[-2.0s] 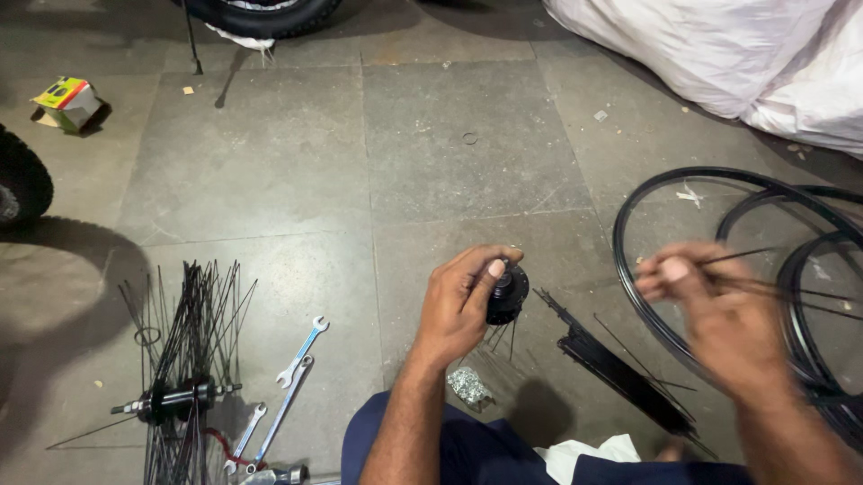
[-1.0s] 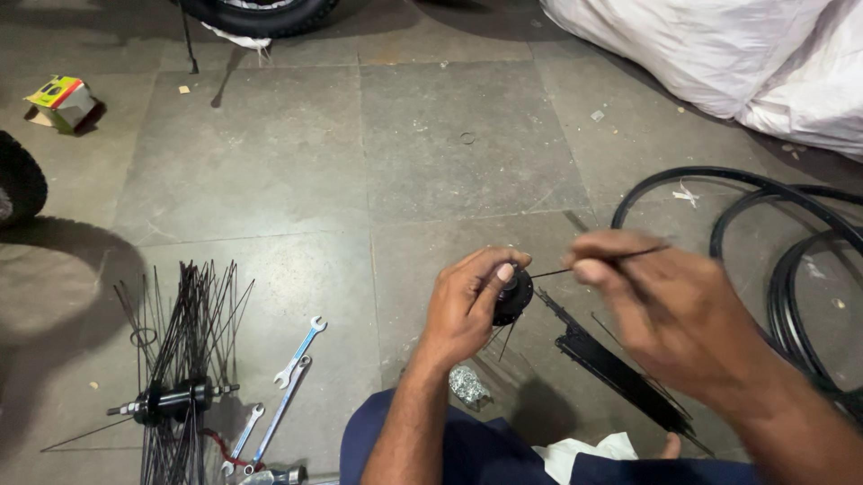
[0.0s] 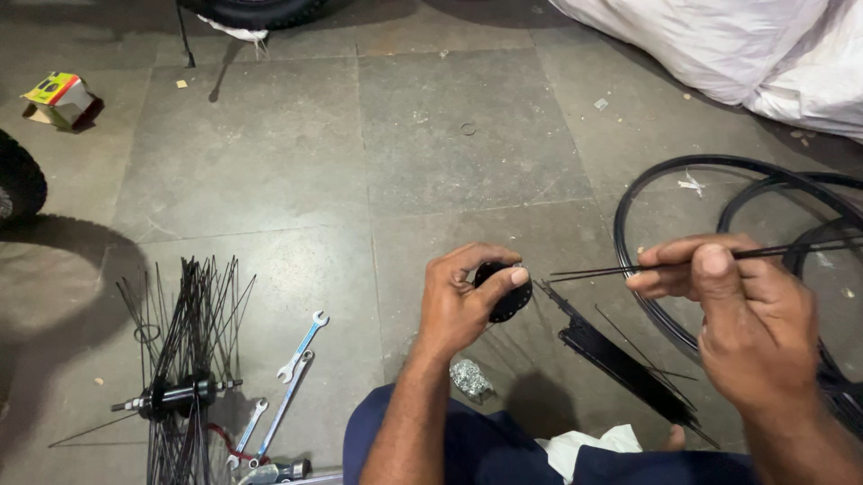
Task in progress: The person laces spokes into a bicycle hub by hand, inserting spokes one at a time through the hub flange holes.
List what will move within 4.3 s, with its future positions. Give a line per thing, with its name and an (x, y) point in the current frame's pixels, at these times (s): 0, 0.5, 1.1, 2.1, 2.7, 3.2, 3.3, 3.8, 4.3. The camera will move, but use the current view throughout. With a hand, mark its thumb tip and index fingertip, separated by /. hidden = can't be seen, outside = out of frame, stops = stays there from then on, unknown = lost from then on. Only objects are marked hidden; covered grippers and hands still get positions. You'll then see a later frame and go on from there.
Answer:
small bunch of black spokes: (701, 261) (679, 263) (604, 253) (660, 204) hidden hidden hidden hidden hidden
thin black spoke: hidden hidden hidden hidden hidden hidden hidden (636, 354) (698, 250)
right hand: (706, 248)/(664, 257) (683, 255)/(644, 264) (598, 234)/(598, 233) (620, 217)/(612, 209) (595, 296)/(596, 287) (628, 370)/(624, 361) (633, 370)/(624, 352) (640, 369)/(637, 354) (705, 246)/(718, 223)

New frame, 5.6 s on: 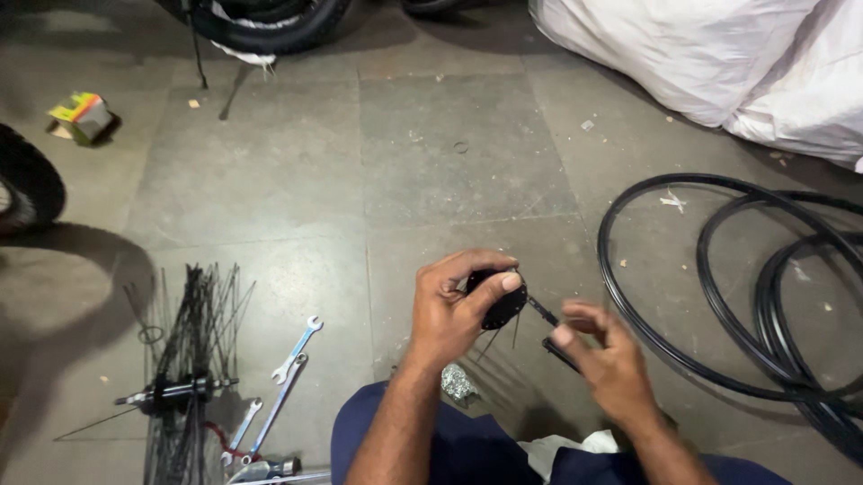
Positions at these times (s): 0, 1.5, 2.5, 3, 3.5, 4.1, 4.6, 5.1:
black bicycle hub with inserted spokes: (496, 296) (622, 330) (659, 289) (654, 289) (651, 298) (660, 316) (629, 366) (609, 303)
left hand: (514, 278)/(511, 263) (533, 275)/(600, 294) (690, 373)/(657, 354) (657, 343)/(642, 345) (644, 400)/(637, 397) (605, 393)/(541, 348) (606, 449)/(628, 347) (565, 356)/(536, 338)
right hand: (568, 323)/(568, 310) (725, 322)/(705, 300) (740, 298)/(721, 270) (727, 297)/(711, 272) (729, 298)/(714, 277) (747, 313)/(731, 290) (706, 358)/(705, 343) (624, 336)/(637, 293)

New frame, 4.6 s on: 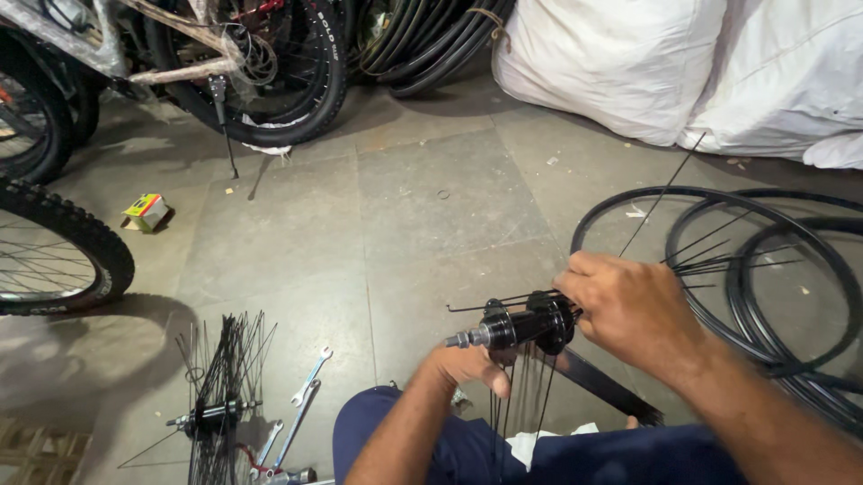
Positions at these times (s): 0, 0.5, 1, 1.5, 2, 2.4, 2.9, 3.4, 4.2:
black bicycle hub with inserted spokes: (526, 326) (536, 291) (474, 274) (441, 295) (433, 339) (432, 338) (435, 326) (438, 313) (438, 316)
thin black spoke: hidden hidden hidden (592, 309) (509, 281) (482, 286) (472, 279) hidden hidden
left hand: (511, 392)/(549, 322) (501, 338)/(484, 330) (467, 250)/(439, 255) (405, 278)/(393, 285) (405, 334)/(383, 337) (402, 334)/(381, 337) (405, 324)/(383, 328) (408, 320)/(386, 327) (401, 325)/(386, 330)
right hand: (570, 306)/(563, 293) (559, 321)/(563, 282) (558, 329)/(558, 324) (579, 318)/(577, 312) (484, 301)/(486, 289) (466, 302)/(469, 294) (455, 297)/(458, 292) (552, 336)/(556, 332) (588, 368)/(586, 361)

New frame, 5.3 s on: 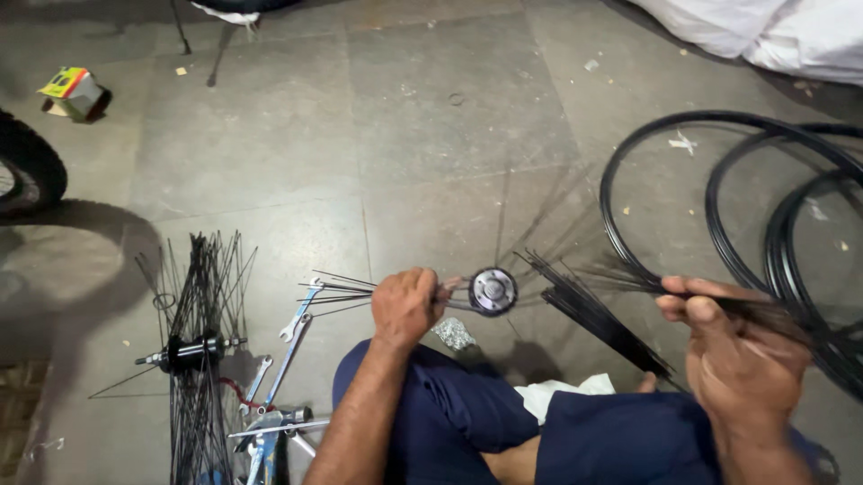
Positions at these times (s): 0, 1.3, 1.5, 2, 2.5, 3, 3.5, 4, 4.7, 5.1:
handful of black spokes: (694, 296) (598, 283) (611, 294) (604, 303) (567, 288) (608, 301) (577, 284) (616, 275) (580, 260) (565, 264)
right hand: (700, 303)/(694, 290) (590, 277)/(572, 259) (589, 292)/(570, 282) (575, 300)/(558, 289) (557, 290)/(521, 276) (580, 290)/(565, 280) (543, 275)/(536, 255) (591, 268)/(568, 275) (552, 245)/(542, 256) (548, 260)/(539, 276)

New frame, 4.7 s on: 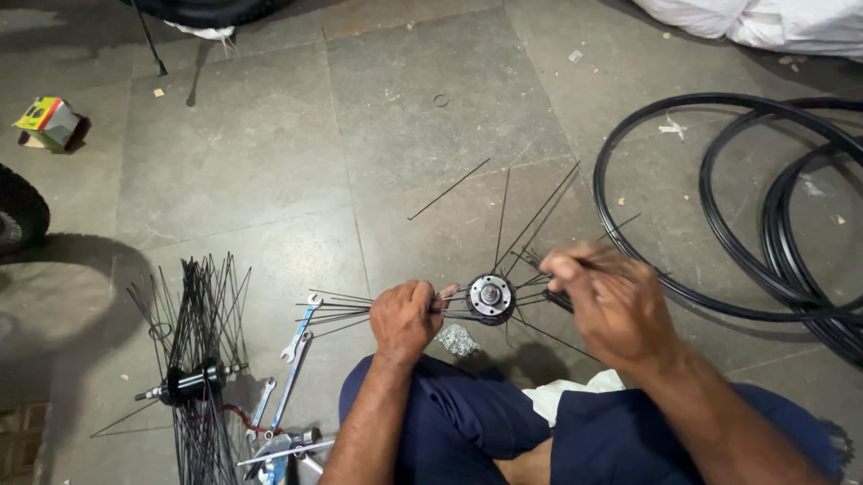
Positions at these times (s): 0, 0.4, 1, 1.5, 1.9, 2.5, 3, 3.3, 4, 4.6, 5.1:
black bicycle hub with inserted spokes: (491, 298) (490, 297) (489, 300) (490, 299) (495, 303) (493, 310) (496, 317) (492, 309) (464, 223) (468, 218) (481, 229)
handful of black spokes: (587, 271) (570, 273) (584, 258) (638, 260) (629, 245) (763, 230) (570, 211) hidden hidden hidden hidden
a few black spokes: hidden hidden hidden hidden hidden hidden hidden hidden hidden (760, 202) (649, 196)
left hand: (445, 291)/(424, 303) (450, 288)/(424, 301) (446, 287)/(419, 298) (442, 281)/(419, 291) (452, 274)/(422, 287) (456, 277)/(423, 286) (467, 283)/(426, 285) (459, 279)/(420, 282) (425, 216)/(387, 234) (427, 214)/(395, 232) (436, 226)/(405, 238)
right hand: (557, 258)/(546, 269) (553, 270)/(544, 285) (572, 253)/(555, 274) (634, 245)/(604, 255) (618, 245)/(587, 255) (735, 229)/(693, 220) (563, 219)/(546, 235) (535, 254)/(538, 218) (570, 282)/(566, 282) (765, 193)/(748, 214) (645, 198)/(624, 193)

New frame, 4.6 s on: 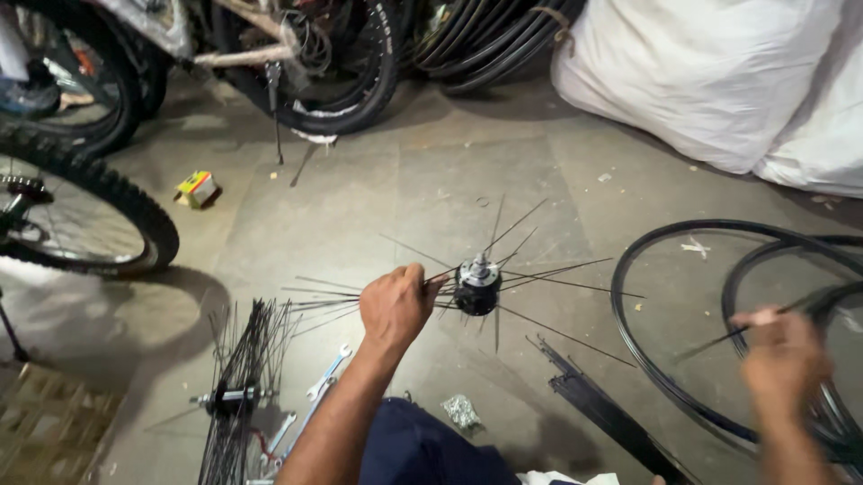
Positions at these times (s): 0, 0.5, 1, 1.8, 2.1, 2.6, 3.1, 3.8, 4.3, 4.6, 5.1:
black bicycle hub with inserted spokes: (476, 287) (484, 298) (482, 298) (482, 298) (482, 300) (508, 317) (543, 322) (542, 338) (539, 351) (551, 338) (521, 310)
a few black spokes: (762, 321) (608, 282) (556, 290) (526, 293) (570, 302) hidden hidden hidden hidden hidden hidden
left hand: (443, 278)/(415, 288) (448, 289)/(421, 294) (450, 288)/(422, 293) (450, 288)/(422, 291) (448, 289)/(421, 290) (489, 286)/(481, 274) (532, 273)/(522, 263) (535, 286)/(517, 277) (546, 292)/(527, 276) (565, 258)/(538, 254) (479, 310)/(462, 266)
right hand: (764, 312)/(754, 332) (602, 282)/(591, 278) (554, 284)/(543, 284) (514, 301)/(518, 287) (571, 292)/(561, 276) (780, 385)/(749, 348) (610, 316)/(602, 288) (586, 309)/(588, 303) (600, 319)/(574, 286) (615, 339)/(504, 342) (610, 370)/(631, 367)

